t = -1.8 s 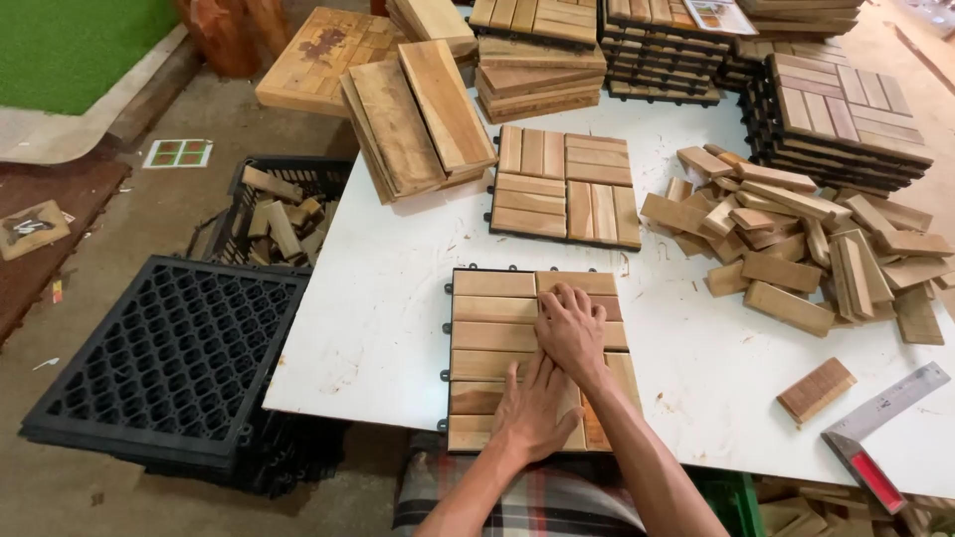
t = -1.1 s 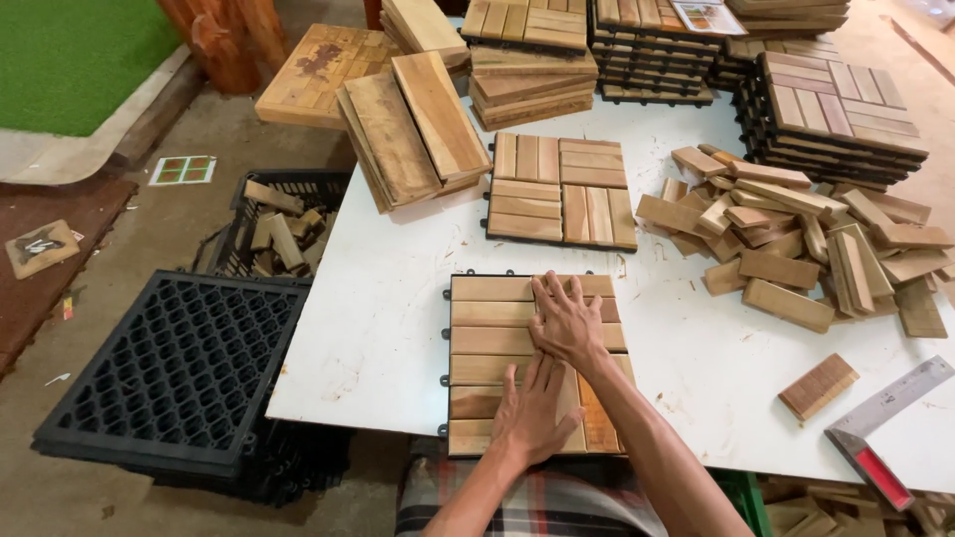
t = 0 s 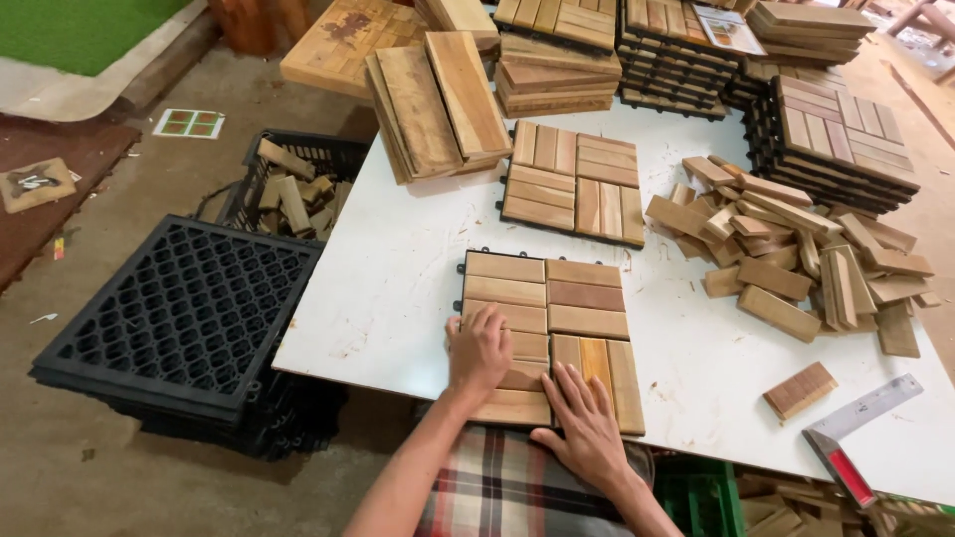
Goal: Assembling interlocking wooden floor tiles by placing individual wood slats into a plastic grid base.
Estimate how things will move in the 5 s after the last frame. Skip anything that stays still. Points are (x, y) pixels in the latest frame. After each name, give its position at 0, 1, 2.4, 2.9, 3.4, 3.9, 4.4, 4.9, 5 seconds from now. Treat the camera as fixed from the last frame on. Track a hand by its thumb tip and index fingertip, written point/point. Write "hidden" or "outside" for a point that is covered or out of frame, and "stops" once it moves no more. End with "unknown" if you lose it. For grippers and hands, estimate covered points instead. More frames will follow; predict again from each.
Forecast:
wooden slat tile on black plastic grid base: (546, 337) (551, 342) (555, 336) (558, 337) (558, 337) (558, 337) (558, 337) (565, 341) (569, 340)
bunch of three pale wood slats: (504, 292) (504, 292) (527, 389) (514, 394) (514, 392) (509, 399) (487, 390) (533, 418) (562, 415)
left hand: (505, 328)/(505, 317) (490, 380)/(471, 345) (494, 395)/(485, 374) (493, 395)/(486, 374) (498, 398)/(489, 378) (482, 387)/(485, 371) (476, 388)/(469, 369) (518, 422)/(500, 391) (515, 399)/(505, 375)
right hand: (530, 431)/(544, 376) (543, 436)/(556, 379) (549, 412)/(574, 390) (528, 407)/(546, 395) (510, 407)/(554, 370) (506, 409)/(520, 386) (479, 400)/(502, 379) (523, 432)/(537, 398) (555, 415)/(575, 389)

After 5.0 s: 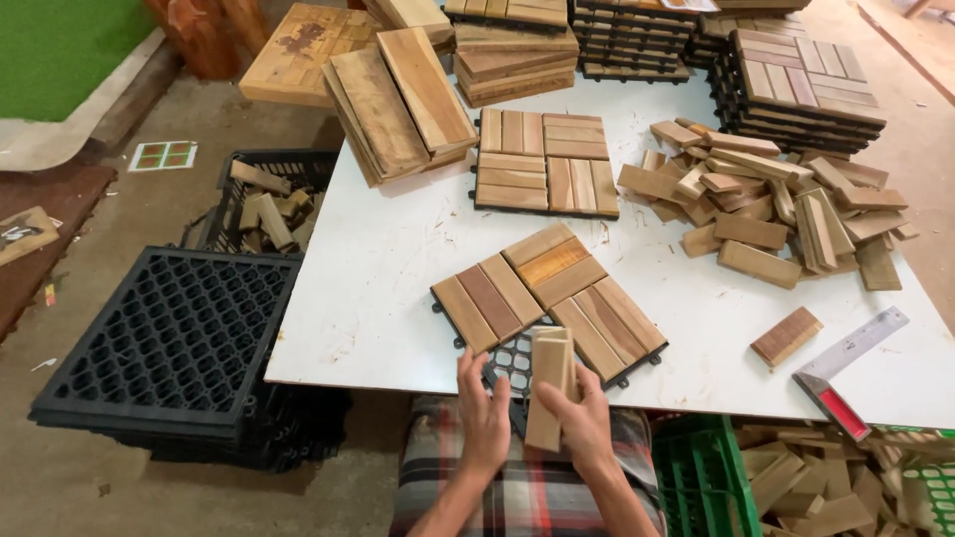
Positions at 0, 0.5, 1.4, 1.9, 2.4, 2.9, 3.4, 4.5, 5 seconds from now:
bunch of three pale wood slats: (549, 386) (552, 370) (602, 354) (599, 359) (596, 361) (601, 368) stops
left hand: (500, 376)/(491, 356) (446, 302)/(434, 287) (479, 383)/(478, 387) (535, 373)/(508, 339) (532, 375)/(507, 339) (530, 377)/(498, 330) (527, 372)/(499, 334) (562, 386)/(540, 336) (558, 378)/(532, 332)
right hand: (540, 386)/(559, 360) (547, 370)/(572, 357) (613, 345)/(631, 326) (610, 363)/(637, 344) (630, 363)/(636, 345) (560, 368)/(570, 335) (564, 378)/(583, 343) (564, 384)/(585, 346) (568, 400)/(587, 361)

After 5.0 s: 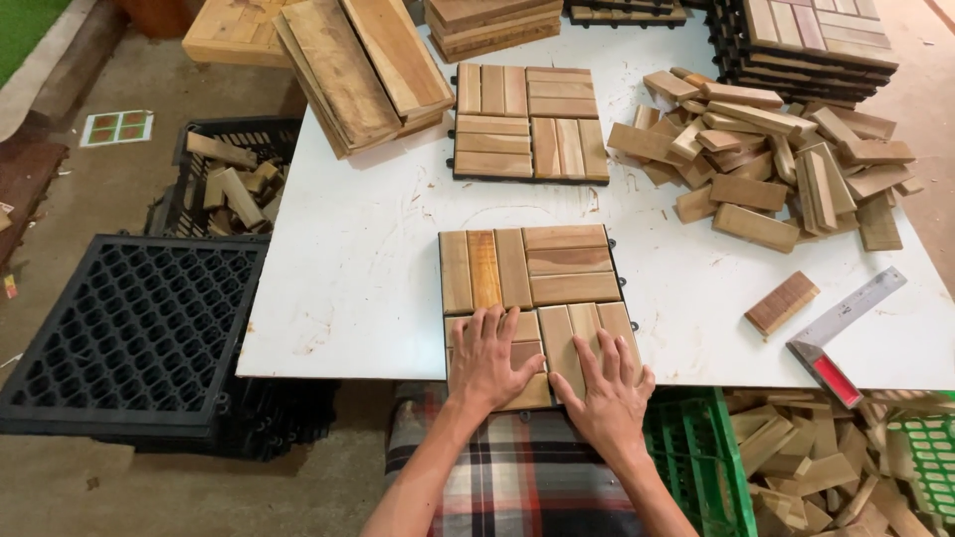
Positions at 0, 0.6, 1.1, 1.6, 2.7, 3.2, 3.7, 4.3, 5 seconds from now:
left hand: (543, 359)/(515, 311) (543, 357)/(515, 311) (545, 358)/(516, 313) (545, 354)/(514, 311) (516, 337)/(502, 310) (504, 330)/(494, 310) (504, 328)/(495, 310) (507, 329)/(496, 312) (513, 332)/(501, 307)
right hand: (553, 380)/(573, 339) (538, 287)/(552, 261) (533, 274)/(546, 251) (532, 245)/(547, 235) (618, 345)/(624, 314) (542, 327)/(552, 306) (554, 312)/(555, 311) (525, 351)/(552, 312) (831, 353)/(903, 394)

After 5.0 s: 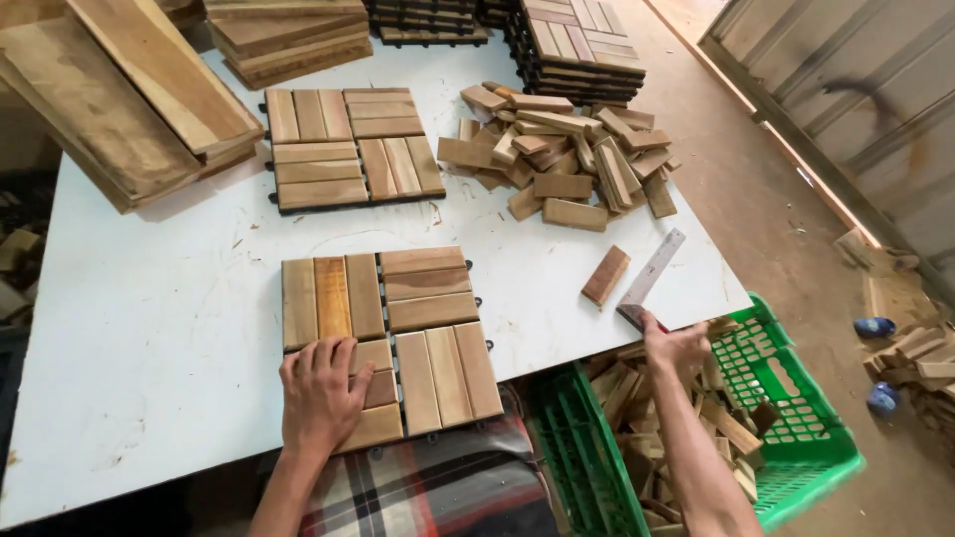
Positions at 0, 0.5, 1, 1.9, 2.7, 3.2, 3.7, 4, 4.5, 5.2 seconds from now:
metal try square with red handle: (645, 282) (647, 313) (386, 371) (417, 320) (420, 322) (408, 324) stops
left hand: (370, 367)/(353, 344) (356, 365)/(346, 357) (317, 358)/(300, 350) (302, 335)/(291, 349) (272, 334)/(288, 340) (287, 339)/(290, 336) (288, 344)/(294, 344) (291, 345)/(296, 345) (291, 346)/(296, 346) (268, 317)/(274, 310)
right hand: (645, 309)/(697, 329) (654, 327)/(650, 324) (451, 336)/(429, 332) (488, 284)/(490, 260) (495, 286)/(497, 290) (478, 314)/(477, 300) (477, 314)/(475, 302) (479, 315)/(477, 304) (479, 315)/(475, 301) (495, 329)/(496, 318)

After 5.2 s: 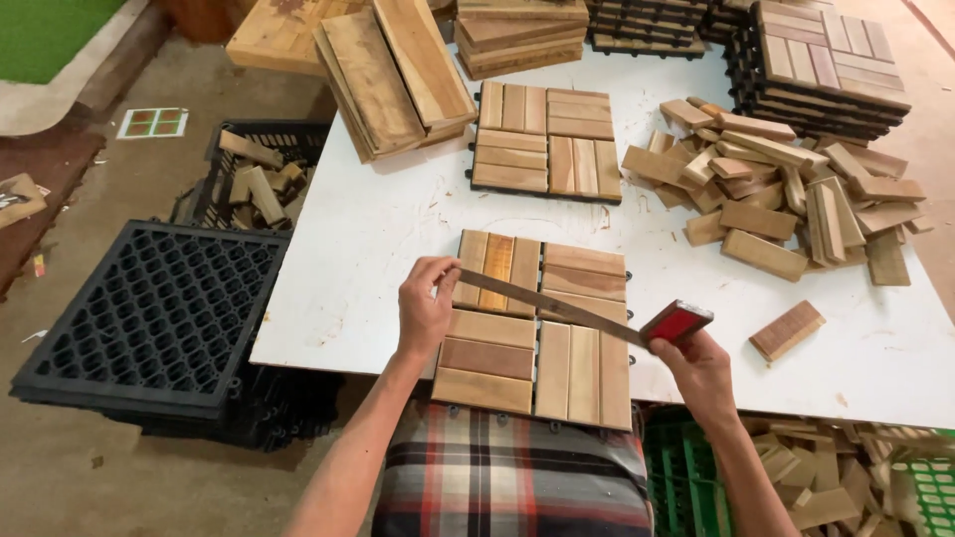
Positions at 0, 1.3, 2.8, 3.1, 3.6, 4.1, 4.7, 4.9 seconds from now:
metal try square with red handle: (573, 312) (601, 242) (554, 323) (555, 323) (550, 324) (600, 303) (669, 328) (670, 331)
left hand: (457, 267)/(462, 262) (414, 393)/(401, 384) (452, 331)/(451, 332) (451, 332)/(448, 330) (438, 334)/(438, 332) stops
right hand: (651, 342)/(655, 332) (646, 297)/(656, 285) (617, 324)/(616, 308) (617, 327)/(617, 310) (618, 327)/(619, 311) (666, 322)/(671, 307) (700, 381)/(696, 392) (709, 386)/(688, 406)

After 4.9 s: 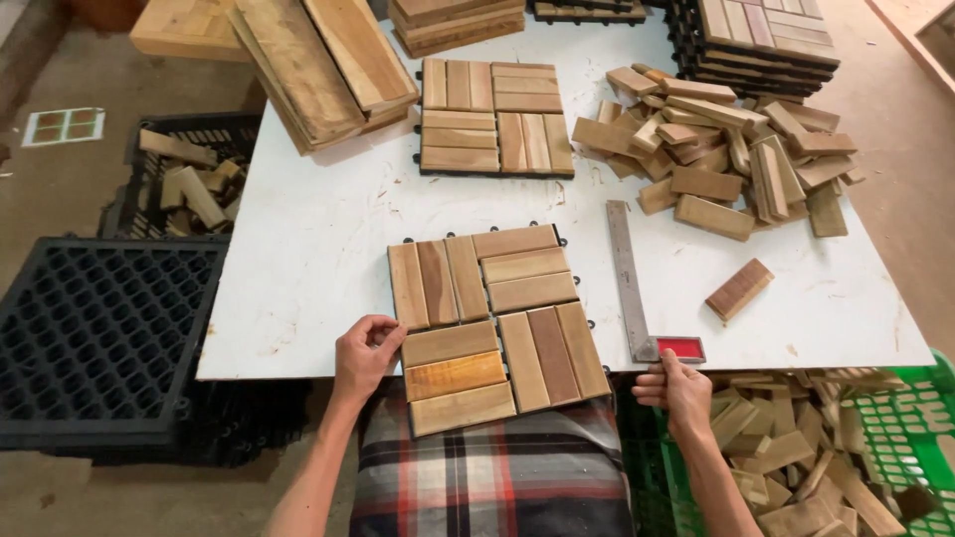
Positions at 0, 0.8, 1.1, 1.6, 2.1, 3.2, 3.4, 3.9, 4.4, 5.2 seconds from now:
wooden slat tile on black plastic grid base: (492, 318) (491, 316) (494, 317) (492, 324) (479, 291) (474, 284) stops
left hand: (404, 329)/(394, 327) (491, 307)/(477, 277) (489, 308)/(475, 277) (451, 268)/(433, 244) (367, 301)/(368, 300) (429, 395)/(385, 328) (427, 394)/(401, 347) (436, 393)/(395, 335) (437, 369)/(402, 333) (496, 372)/(460, 301)
right hand: (670, 348)/(652, 370) (463, 271)/(467, 247) (488, 273)/(485, 249) (484, 439)/(481, 376) (583, 342)/(605, 303) (543, 374)/(580, 318) (542, 373)/(582, 322) (542, 381)/(583, 331) stops

